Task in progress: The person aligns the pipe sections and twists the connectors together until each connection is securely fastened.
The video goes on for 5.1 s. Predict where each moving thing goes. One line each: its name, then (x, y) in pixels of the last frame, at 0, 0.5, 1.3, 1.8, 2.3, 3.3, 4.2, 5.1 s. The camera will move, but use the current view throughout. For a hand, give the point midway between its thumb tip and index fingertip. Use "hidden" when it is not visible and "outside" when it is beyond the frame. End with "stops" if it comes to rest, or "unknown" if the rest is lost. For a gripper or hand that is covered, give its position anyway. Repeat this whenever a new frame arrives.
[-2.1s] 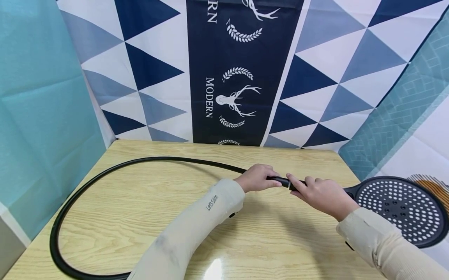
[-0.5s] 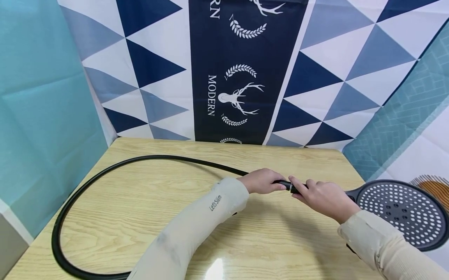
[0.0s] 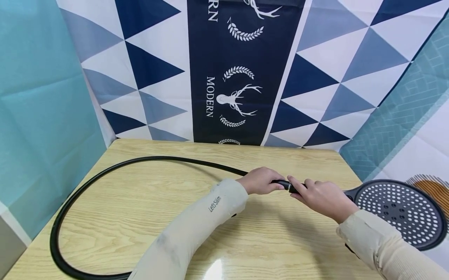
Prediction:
black handheld shower head: (377, 206) (381, 207) (380, 209) (377, 214) (378, 214) (357, 228) (349, 234) (345, 237)
left hand: (292, 187) (294, 187) (293, 190) (291, 189) (295, 187) (287, 199) (285, 204) (285, 197)
right hand: (299, 187) (301, 187) (302, 190) (308, 194) (313, 193) (319, 213) (313, 220) (310, 219)

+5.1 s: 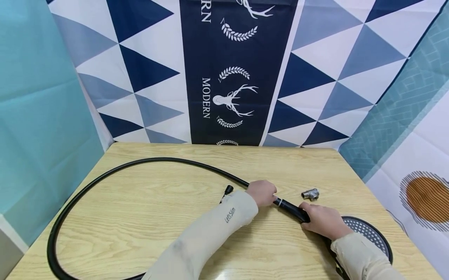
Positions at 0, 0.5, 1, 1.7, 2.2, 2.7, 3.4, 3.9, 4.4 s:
black handheld shower head: (344, 236) (342, 236) (333, 237) stops
left hand: (283, 197) (266, 187) (241, 173) (222, 193) (221, 199) (230, 197) (236, 194) (239, 199) (245, 191)
right hand: (308, 218) (309, 216) (311, 201) (314, 191) (316, 193) (313, 197) (312, 199) (315, 202) unknown

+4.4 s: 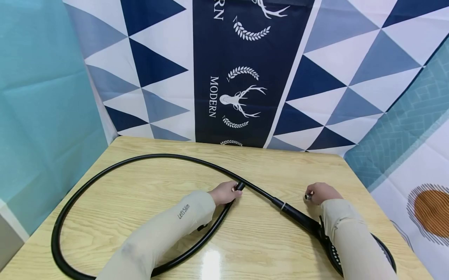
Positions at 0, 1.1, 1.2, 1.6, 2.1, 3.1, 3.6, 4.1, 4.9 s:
small silver metal connector: hidden (289, 187) (286, 190) (279, 194) (280, 198) (282, 205) (279, 203) (283, 207) (284, 205)
left hand: (248, 193) (261, 196) (261, 197) (267, 207) (272, 207) (272, 217) (271, 217) (274, 221) (278, 218)

